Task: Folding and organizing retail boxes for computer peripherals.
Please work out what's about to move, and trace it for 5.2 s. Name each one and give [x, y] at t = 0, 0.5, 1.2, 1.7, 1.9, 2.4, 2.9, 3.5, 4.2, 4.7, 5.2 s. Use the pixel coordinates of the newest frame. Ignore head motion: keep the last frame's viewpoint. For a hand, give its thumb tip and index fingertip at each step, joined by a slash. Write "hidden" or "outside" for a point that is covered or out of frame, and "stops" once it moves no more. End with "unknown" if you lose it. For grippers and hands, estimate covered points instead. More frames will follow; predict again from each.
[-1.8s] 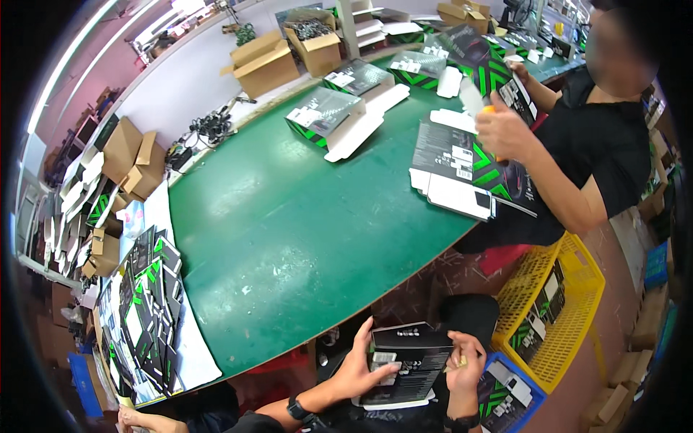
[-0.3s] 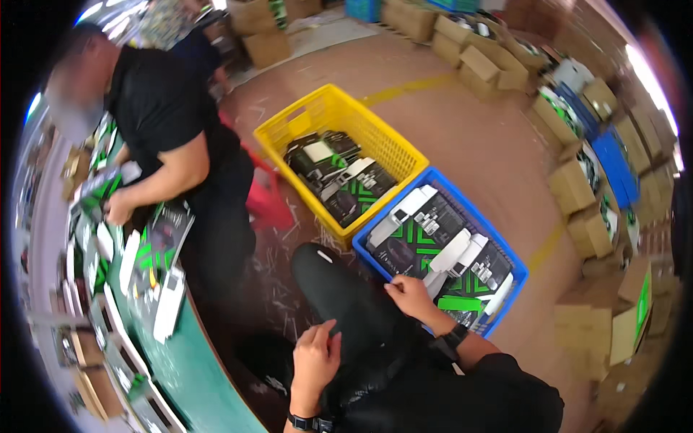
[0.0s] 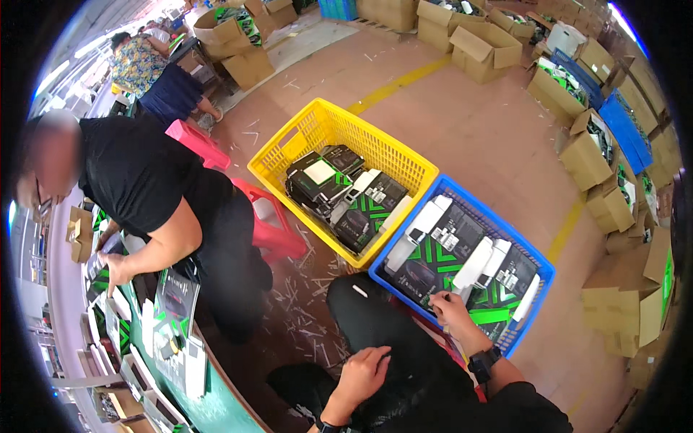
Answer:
stack of flat black-green boxes: [370, 209] [370, 209] [355, 205] [370, 202] [363, 206] [354, 186] [285, 262] outside outside outside outside
left hand: [385, 357]/[386, 347] [374, 321]/[376, 318] [351, 329]/[353, 322] [349, 329]/[351, 325] [346, 331]/[348, 328] [346, 320]/[348, 314] [316, 328]/[294, 304] outside outside outside outside
right hand: [428, 295]/[430, 303] [390, 224]/[393, 226] [368, 244]/[380, 264] [374, 237]/[383, 248] [367, 239]/[369, 245] [372, 194]/[372, 197] [348, 311]/[345, 284] outside [394, 365]/[385, 369] [385, 359]/[372, 361] [364, 374]/[352, 377]

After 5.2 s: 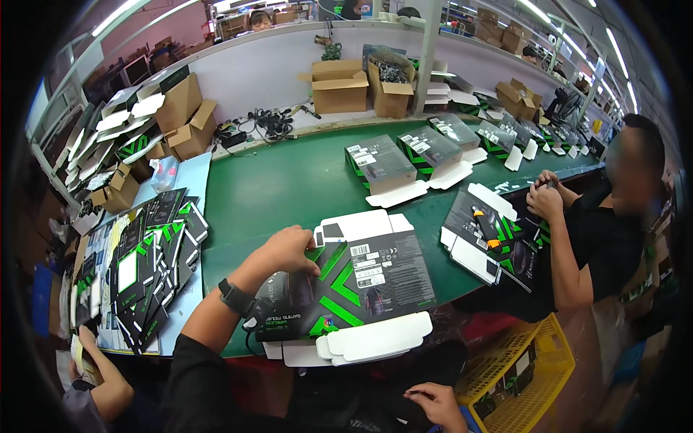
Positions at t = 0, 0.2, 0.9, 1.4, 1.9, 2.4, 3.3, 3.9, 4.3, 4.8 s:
black-green mouse box: [344, 288] [344, 288] [375, 318] [393, 382] [404, 383] [364, 250] [382, 315] [382, 320] stops
left hand: [315, 272]/[308, 248] [316, 266]/[307, 246] [363, 285]/[358, 268] [421, 363]/[415, 348] [431, 363]/[432, 356] [397, 280]/[404, 290] [410, 372]/[405, 373] [407, 379]/[402, 379] stops
right hand: [411, 396]/[411, 386] [434, 381]/[435, 371] [449, 366]/[460, 360] [456, 345]/[469, 341] [450, 370]/[477, 368] [538, 333]/[536, 334] [509, 292]/[513, 300] [481, 307]/[499, 308] [513, 302]/[519, 304] [495, 305]/[513, 307]

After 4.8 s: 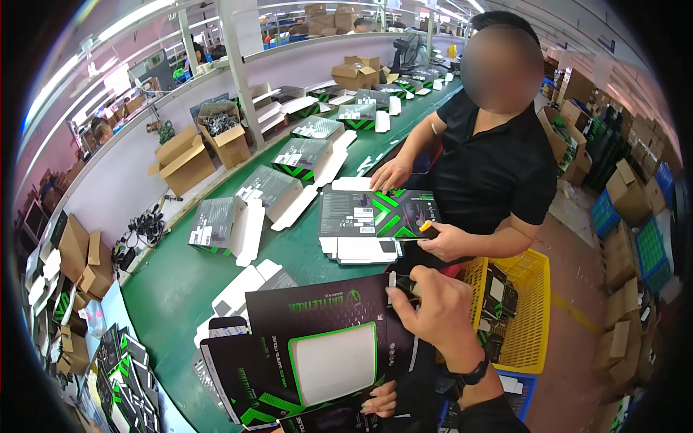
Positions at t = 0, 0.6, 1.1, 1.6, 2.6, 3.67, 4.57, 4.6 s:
black-green mouse box: [312, 355] [316, 357] [317, 358] [314, 358] [306, 353] [298, 359] [330, 356] [341, 358]
left hand: [373, 387]/[371, 393] [373, 387]/[370, 392] [376, 388]/[373, 395] [374, 385]/[368, 390] [369, 385]/[364, 391] [366, 390]/[361, 393] [286, 342]/[272, 351] [306, 349]/[289, 356]
right hand: [393, 289]/[413, 280] [426, 281]/[433, 275] [402, 293]/[427, 288] [426, 284]/[437, 280] [400, 333]/[425, 331] [402, 326]/[417, 323] [450, 311]/[464, 303] [440, 324]/[454, 311]

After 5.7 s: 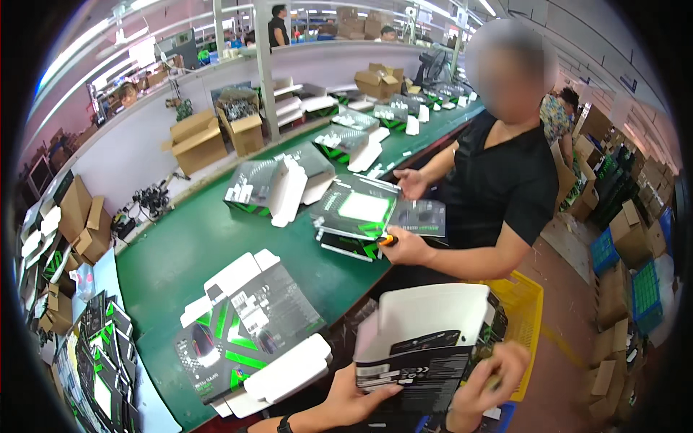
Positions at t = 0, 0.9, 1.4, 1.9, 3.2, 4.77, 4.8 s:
black-green mouse box: [424, 352] [393, 363] [394, 374] [379, 391] [369, 386] [200, 205] [200, 205]
left hand: [398, 391]/[394, 367] [383, 372]/[382, 345] [383, 365]/[378, 362] [370, 359]/[367, 352] [369, 378]/[364, 373] [234, 340]/[207, 313] [230, 337]/[204, 310]
right hand: [474, 364]/[488, 355] [428, 368]/[442, 344] [421, 369]/[426, 360] [407, 353]/[405, 355] [394, 379]/[397, 373] [393, 369]/[388, 364] [390, 369]/[388, 364]

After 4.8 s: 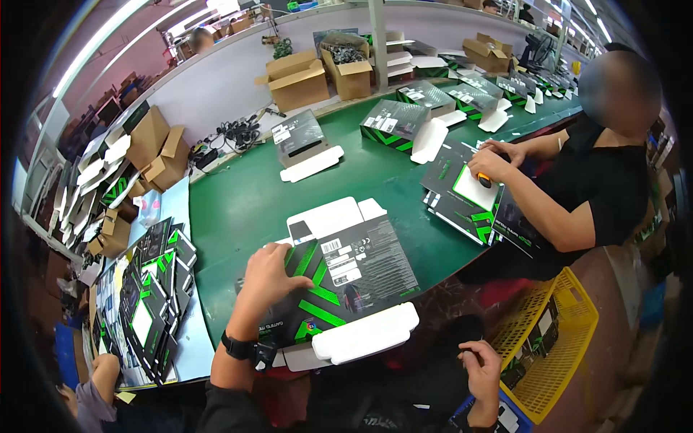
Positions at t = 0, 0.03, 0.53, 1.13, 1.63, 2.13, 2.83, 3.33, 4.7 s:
black-green mouse box: [331, 277] [332, 276] [396, 324] [409, 376] [449, 356] [380, 278] [391, 326] [389, 335] [374, 315]
left hand: [313, 288]/[289, 255] [310, 284]/[288, 252] [382, 307]/[362, 307] [433, 364]/[423, 339] [430, 309]/[412, 310] [423, 285]/[426, 297] [431, 327]/[427, 338] [431, 343]/[424, 353] [429, 359]/[421, 365]
right hand: [463, 353]/[460, 347] [461, 353]/[461, 346] [458, 364]/[458, 359] [465, 346]/[471, 341] [506, 368]/[522, 367] [558, 280]/[565, 282] [528, 278]/[548, 279] [526, 303]/[545, 310] [541, 294]/[548, 298]

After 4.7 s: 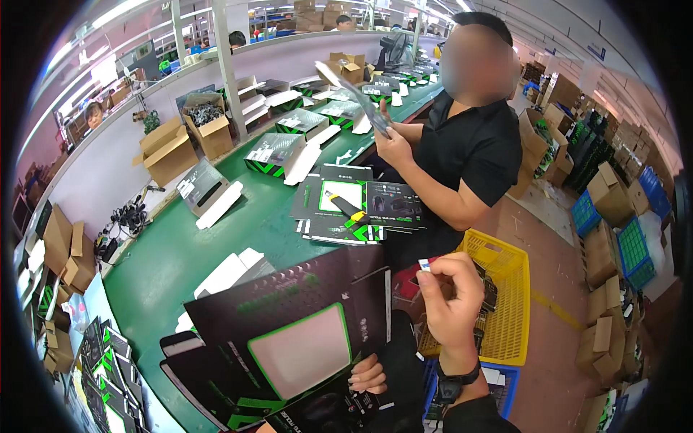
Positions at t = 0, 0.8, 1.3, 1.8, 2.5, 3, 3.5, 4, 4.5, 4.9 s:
black-green mouse box: [287, 346] [283, 349] [270, 342] [355, 290] [395, 337] [442, 318] [395, 345] [391, 361] [379, 361] [382, 363]
left hand: [356, 365]/[352, 372] [357, 373]/[353, 377] [344, 356]/[342, 363] [280, 284]/[290, 297] [420, 345]/[406, 331] [435, 375]/[423, 328] [379, 367]/[380, 343] [377, 371]/[375, 350] [354, 376]/[368, 361] [355, 371]/[367, 358]
right hand: [419, 271]/[428, 271] [385, 301]/[404, 291] [379, 323]/[387, 324] [417, 322]/[429, 302] [419, 352]/[438, 339] [416, 338]/[429, 334] [432, 336]/[414, 337] [429, 363]/[406, 354] [402, 358]/[418, 344] [408, 358]/[408, 350]

